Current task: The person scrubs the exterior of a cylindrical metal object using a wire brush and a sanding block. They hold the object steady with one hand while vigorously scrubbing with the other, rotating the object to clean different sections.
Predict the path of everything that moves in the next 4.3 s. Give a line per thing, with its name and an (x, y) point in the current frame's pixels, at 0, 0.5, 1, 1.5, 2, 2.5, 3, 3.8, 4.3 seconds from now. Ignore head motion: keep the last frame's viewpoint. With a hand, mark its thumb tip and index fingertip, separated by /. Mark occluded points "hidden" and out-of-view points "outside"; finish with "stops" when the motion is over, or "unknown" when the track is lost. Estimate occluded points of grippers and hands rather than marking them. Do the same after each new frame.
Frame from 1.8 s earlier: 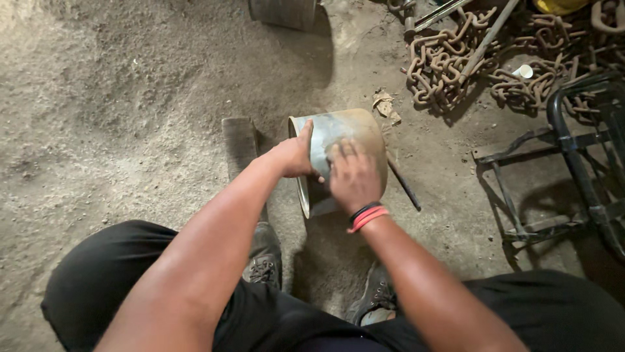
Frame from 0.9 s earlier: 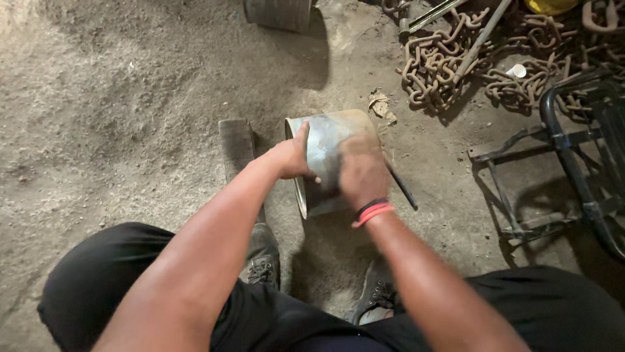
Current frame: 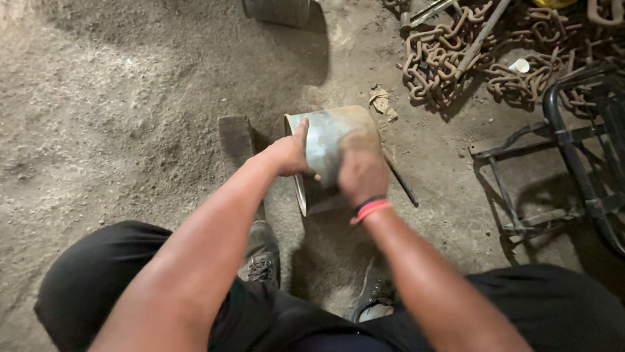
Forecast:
small dark sanding pad: (349, 154) hidden hidden hidden hidden hidden (335, 152) hidden hidden
right hand: (349, 152)/(345, 139) (362, 143)/(358, 133) (370, 141)/(369, 126) (365, 141)/(366, 128) (363, 142)/(363, 127) (347, 148)/(344, 138) (334, 161)/(335, 145) (374, 145)/(375, 129) (356, 148)/(355, 132)

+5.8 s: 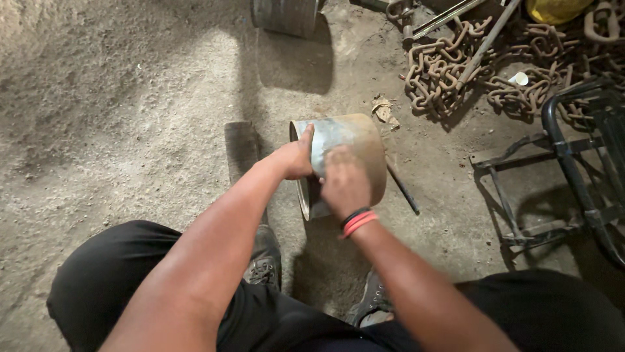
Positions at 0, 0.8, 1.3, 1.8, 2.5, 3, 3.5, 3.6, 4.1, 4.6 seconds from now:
right hand: (329, 170)/(330, 156) (356, 153)/(358, 142) (348, 156)/(348, 145) (334, 161)/(333, 148) (356, 149)/(355, 143) (364, 149)/(360, 144) (366, 145)/(366, 137) (356, 150)/(356, 138) (347, 156)/(349, 140) (337, 160)/(337, 149)

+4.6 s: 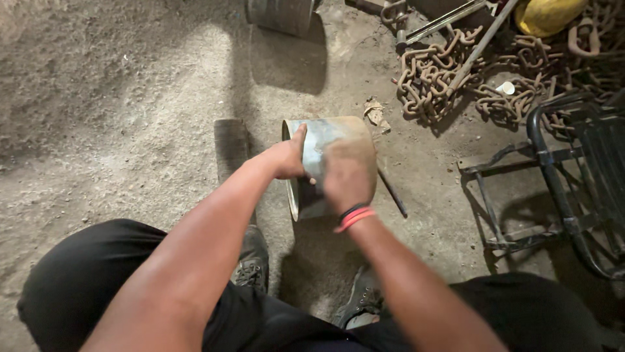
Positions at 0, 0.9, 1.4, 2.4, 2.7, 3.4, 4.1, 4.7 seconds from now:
rusty metal cylindrical container: (329, 167) (330, 166) (328, 165) (327, 165) (326, 163) (328, 152) (330, 167) (318, 159)
small dark sanding pad: hidden hidden hidden (327, 163) (344, 153) hidden hidden hidden
left hand: (312, 182)/(297, 121) (312, 179)/(298, 118) (312, 175)/(296, 118) (312, 178)/(295, 118) (313, 170)/(310, 119) (301, 132)/(295, 148) (318, 187)/(325, 141) (314, 178)/(324, 122)
right hand: (329, 161)/(330, 150) (343, 158)/(342, 144) (322, 172)/(319, 156) (328, 167)/(327, 152) (340, 156)/(343, 140) (338, 157)/(346, 137) (335, 149)/(342, 142) (333, 156)/(338, 137)

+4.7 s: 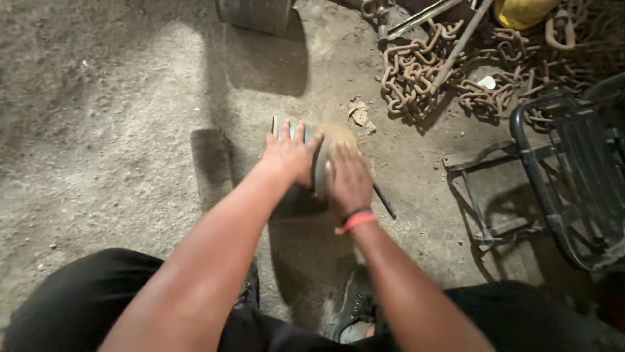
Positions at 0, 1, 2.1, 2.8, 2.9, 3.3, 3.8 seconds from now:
rusty metal cylindrical container: (313, 166) (326, 178) (325, 170) (325, 174) (327, 176) (334, 173) (328, 178)
left hand: (310, 185)/(320, 129) (323, 212)/(327, 152) (324, 194)/(330, 136) (322, 196)/(328, 140) (320, 198)/(329, 142) (338, 181)/(337, 134) (327, 212)/(332, 151)
right hand: (328, 163)/(334, 144) (336, 138)/(338, 141) (341, 190)/(346, 169) (337, 190)/(344, 168) (340, 178)/(347, 158) (350, 146)/(352, 139) (344, 137)/(345, 140)

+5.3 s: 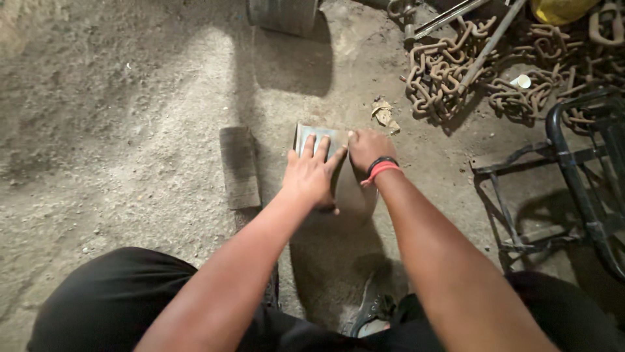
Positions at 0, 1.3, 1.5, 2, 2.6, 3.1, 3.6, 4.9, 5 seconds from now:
left hand: (334, 214)/(342, 145) (331, 192)/(338, 139) (337, 205)/(338, 142) (332, 200)/(335, 143) (324, 186)/(332, 142) (325, 184)/(322, 132) (329, 186)/(329, 142) (318, 177)/(324, 135) (319, 177)/(324, 134)
right hand: (353, 131)/(356, 136) (349, 136)/(352, 135) (348, 140)/(358, 134) (344, 137)/(350, 134) (342, 153)/(351, 141) (335, 178)/(344, 156) (340, 137)/(345, 132) (334, 153)/(343, 136) (333, 154)/(342, 136)

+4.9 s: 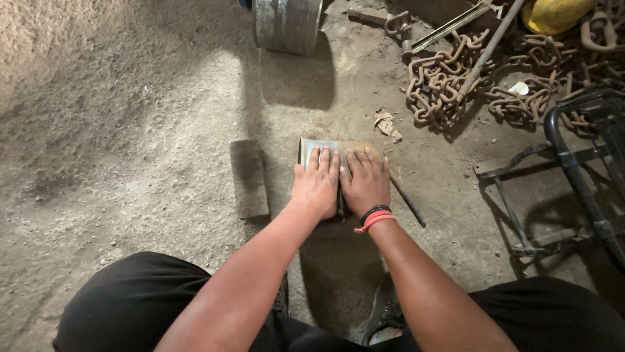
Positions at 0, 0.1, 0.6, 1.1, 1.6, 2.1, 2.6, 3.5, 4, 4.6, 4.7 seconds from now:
rusty metal cylindrical container: (340, 184) (340, 183) (342, 187) (339, 186) (343, 189) (352, 189) stops
left hand: (328, 192)/(334, 152) (329, 191)/(334, 151) (332, 192)/(338, 160) (332, 191)/(332, 147) (333, 193)/(336, 163) (347, 196)/(339, 156) (307, 156)/(308, 161) (336, 167)/(317, 179) (318, 161)/(316, 165) (319, 160)/(324, 171) (318, 158)/(328, 168)
right hand: (343, 169)/(351, 152) (343, 169)/(350, 152) (350, 162)/(355, 154) (349, 200)/(355, 180) (350, 158)/(355, 153) (359, 191)/(368, 170) (360, 194)/(368, 172) (356, 200)/(367, 177) (355, 203)/(366, 179) (348, 206)/(354, 183) (340, 208)/(345, 184)

